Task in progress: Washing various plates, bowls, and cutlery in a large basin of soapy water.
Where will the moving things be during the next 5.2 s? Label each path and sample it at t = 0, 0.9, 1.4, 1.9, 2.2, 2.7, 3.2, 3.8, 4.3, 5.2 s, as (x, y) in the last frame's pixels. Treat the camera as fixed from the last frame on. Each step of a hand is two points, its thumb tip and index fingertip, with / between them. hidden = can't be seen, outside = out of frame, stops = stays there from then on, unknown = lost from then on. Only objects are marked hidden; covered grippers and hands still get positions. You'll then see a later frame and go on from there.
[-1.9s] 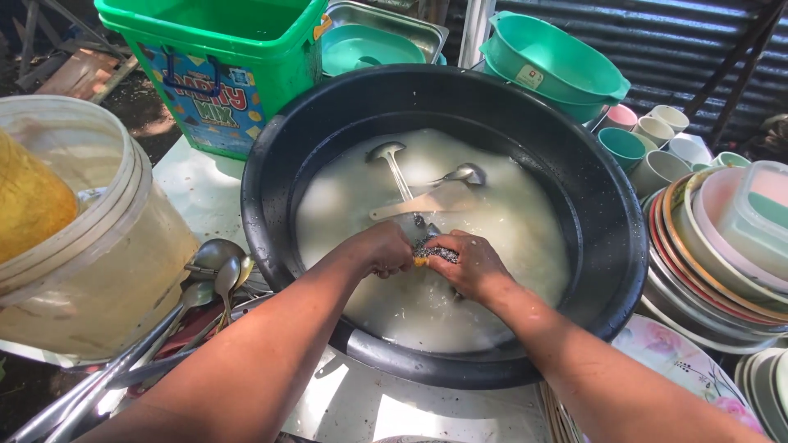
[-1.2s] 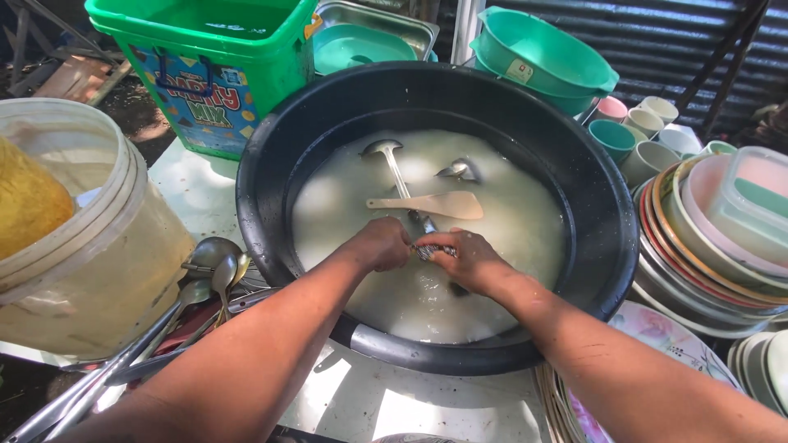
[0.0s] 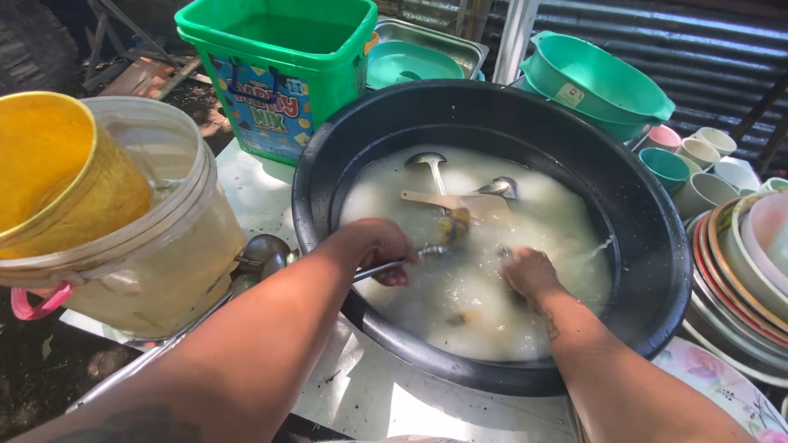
steel wool scrubber: (506, 255) (517, 271) (462, 263) (478, 289) (455, 253) (449, 266) (480, 259) (515, 242) (453, 251) (487, 242)
long-handled metal spatula: (384, 266) (401, 249) (401, 278) (360, 279) (372, 290) (370, 293) (395, 302) (388, 305) (393, 295) (404, 265)
left hand: (414, 261)/(416, 265) (400, 258)/(393, 258) (421, 279)/(419, 283) (397, 268)/(400, 267) (416, 285)/(418, 278) (415, 288)/(416, 283) (426, 302)/(427, 300) (417, 309)/(423, 297) (423, 286)/(426, 284) (415, 269)/(421, 265)
right hand: (506, 249)/(513, 243) (517, 283)/(514, 264) (483, 269)/(468, 248) (490, 280)/(476, 273) (466, 266)/(458, 251) (460, 274)/(439, 261) (492, 264)/(481, 254) (510, 243)/(508, 239) (465, 258)/(458, 249) (475, 243)/(479, 234)

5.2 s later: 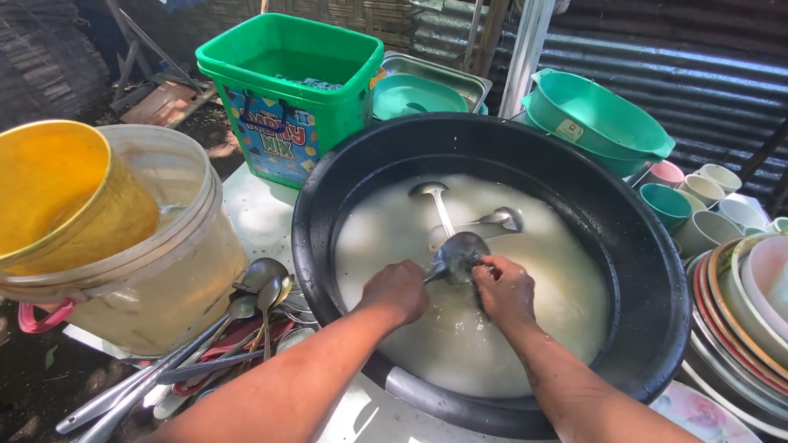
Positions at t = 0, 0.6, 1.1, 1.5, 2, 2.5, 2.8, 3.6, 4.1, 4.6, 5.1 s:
steel wool scrubber: (488, 269) (472, 273) (443, 276) (537, 296) (479, 251) (519, 262) (466, 249) (453, 273) (449, 257) (476, 274) (452, 243)
long-handled metal spatula: (404, 289) (412, 298) (401, 308) (365, 315) (389, 315) (355, 300) (358, 312) (386, 259) (361, 297) (349, 312) (343, 305)
left hand: (414, 294)/(421, 289) (425, 310)/(431, 304) (423, 300)/(422, 295) (398, 313)/(400, 306) (417, 307)/(415, 298) (396, 292)/(395, 283) (406, 296)/(406, 288) (396, 258)/(394, 264) (415, 279)/(419, 273) (415, 292)/(410, 289) (417, 282)/(414, 279)
right hand: (476, 270)/(480, 261) (475, 273)/(474, 266) (444, 274)/(444, 265) (501, 265)/(500, 269) (480, 255)/(480, 239) (507, 268)/(515, 252) (458, 248)/(465, 237) (462, 269)/(465, 259) (447, 244)/(448, 236) (476, 256)/(473, 252) (448, 242)/(446, 239)

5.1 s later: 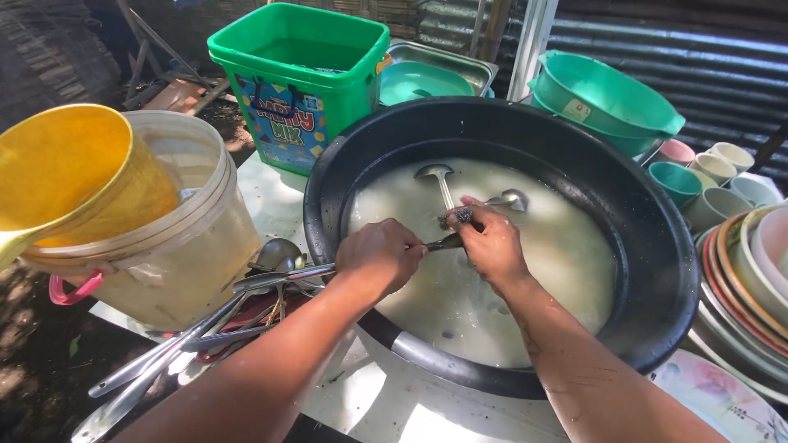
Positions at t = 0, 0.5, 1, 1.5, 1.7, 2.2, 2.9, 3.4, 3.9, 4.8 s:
steel wool scrubber: (462, 218) (484, 253) (458, 223) (484, 253) (505, 262) (485, 263) (495, 325) (521, 292) (518, 275) hidden
long-handled metal spatula: (357, 262) (356, 271) (357, 272) (289, 244) (184, 270) (235, 320) (221, 295) stops
black-handled metal ladle: (447, 197) (447, 197) (447, 197) (447, 197) (447, 197) (447, 197) (447, 197) (487, 190) (434, 199) (450, 248)
beige rice paddle: (455, 216) (455, 216) (455, 216) (455, 216) (455, 216) (455, 216) (455, 216) (455, 216) (455, 216) (500, 250)
long steel serving spoon: (505, 201) (505, 201) (505, 201) (505, 201) (505, 201) (505, 201) (505, 201) (505, 201) (444, 192) (448, 286)
left hand: (427, 252)/(424, 250) (443, 245)/(430, 255) (461, 241)/(430, 247) (407, 205)/(390, 215) (274, 231)/(279, 233) (271, 288)/(278, 242) (489, 236)/(455, 208) (483, 238)/(482, 213) (455, 200)/(454, 193) (465, 262)/(460, 263)
right hand: (458, 216)/(456, 214) (490, 236)/(482, 233) (461, 212)/(469, 212) (484, 227)/(477, 230) (500, 238)/(499, 243) (493, 271)/(487, 254) (524, 342)/(493, 311) (540, 311)/(524, 281) (524, 291)/(519, 272) (480, 290)/(504, 262)

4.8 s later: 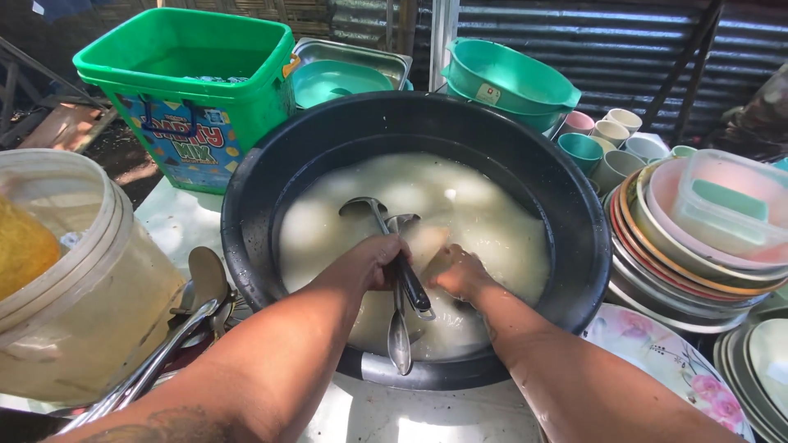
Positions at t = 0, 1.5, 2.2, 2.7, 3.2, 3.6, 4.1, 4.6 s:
black-handled metal ladle: (393, 246) (366, 243) (375, 249) (394, 233) (347, 227) (317, 219) (334, 154) (345, 159)
beige rice paddle: (427, 246) (376, 191) (380, 192) (398, 174) (363, 163) (345, 130) (351, 144) (346, 150)
long steel serving spoon: (398, 283) (351, 251) (360, 256) (378, 247) (325, 239) (301, 214) (318, 170) (317, 160)
small metal spoon: hidden (448, 197) (443, 245) (420, 193) hidden hidden hidden hidden
teal oval plastic tub with sticker: (511, 78) (511, 78) (511, 78) (511, 78) (511, 78) (489, 82) (481, 76) (503, 56)
left hand: (411, 257)/(406, 259) (386, 230)/(380, 233) (392, 236)/(390, 233) (408, 220)/(406, 202) (363, 217)/(360, 207) (339, 194)/(340, 192) (314, 198)/(310, 179) (311, 200)/(303, 178)
right hand: (429, 281)/(448, 250) (447, 186)/(445, 184) (439, 245)/(455, 228) (417, 203)/(414, 198) (451, 199)/(453, 189) (503, 140)/(526, 105) (495, 98)/(502, 98) (516, 93)/(525, 92)

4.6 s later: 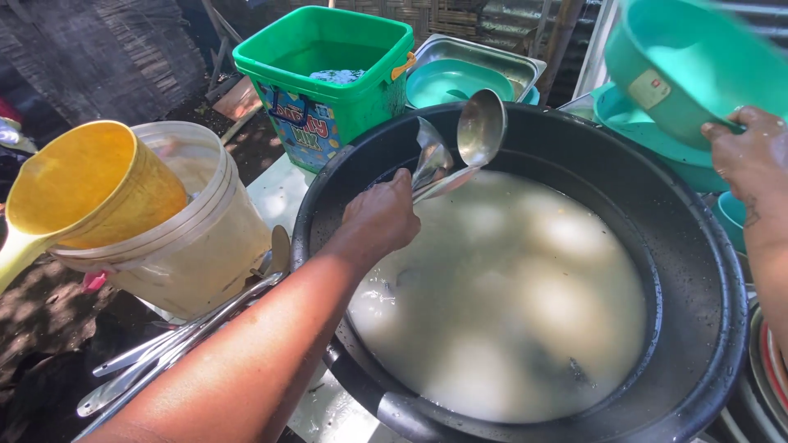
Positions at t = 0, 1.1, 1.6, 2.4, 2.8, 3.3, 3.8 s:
black-handled metal ladle: (449, 178) (397, 249) stops
beige rice paddle: (447, 186) (320, 251) stops
long steel serving spoon: (412, 187) (324, 276) stops
teal oval plastic tub with sticker: (702, 74) (455, 268) (421, 256) (422, 253) (554, 355) (658, 372) outside
left hand: (402, 216)/(400, 189) (258, 201)/(252, 182) (300, 252)/(263, 247) (400, 261)/(407, 262) (480, 292)/(492, 290) (603, 363)/(547, 266) outside/(707, 383)
right hand: (706, 125)/(722, 126) (533, 319)/(558, 312) (499, 319)/(522, 306) (519, 336)/(536, 300) (701, 419)/(681, 409) outside outside

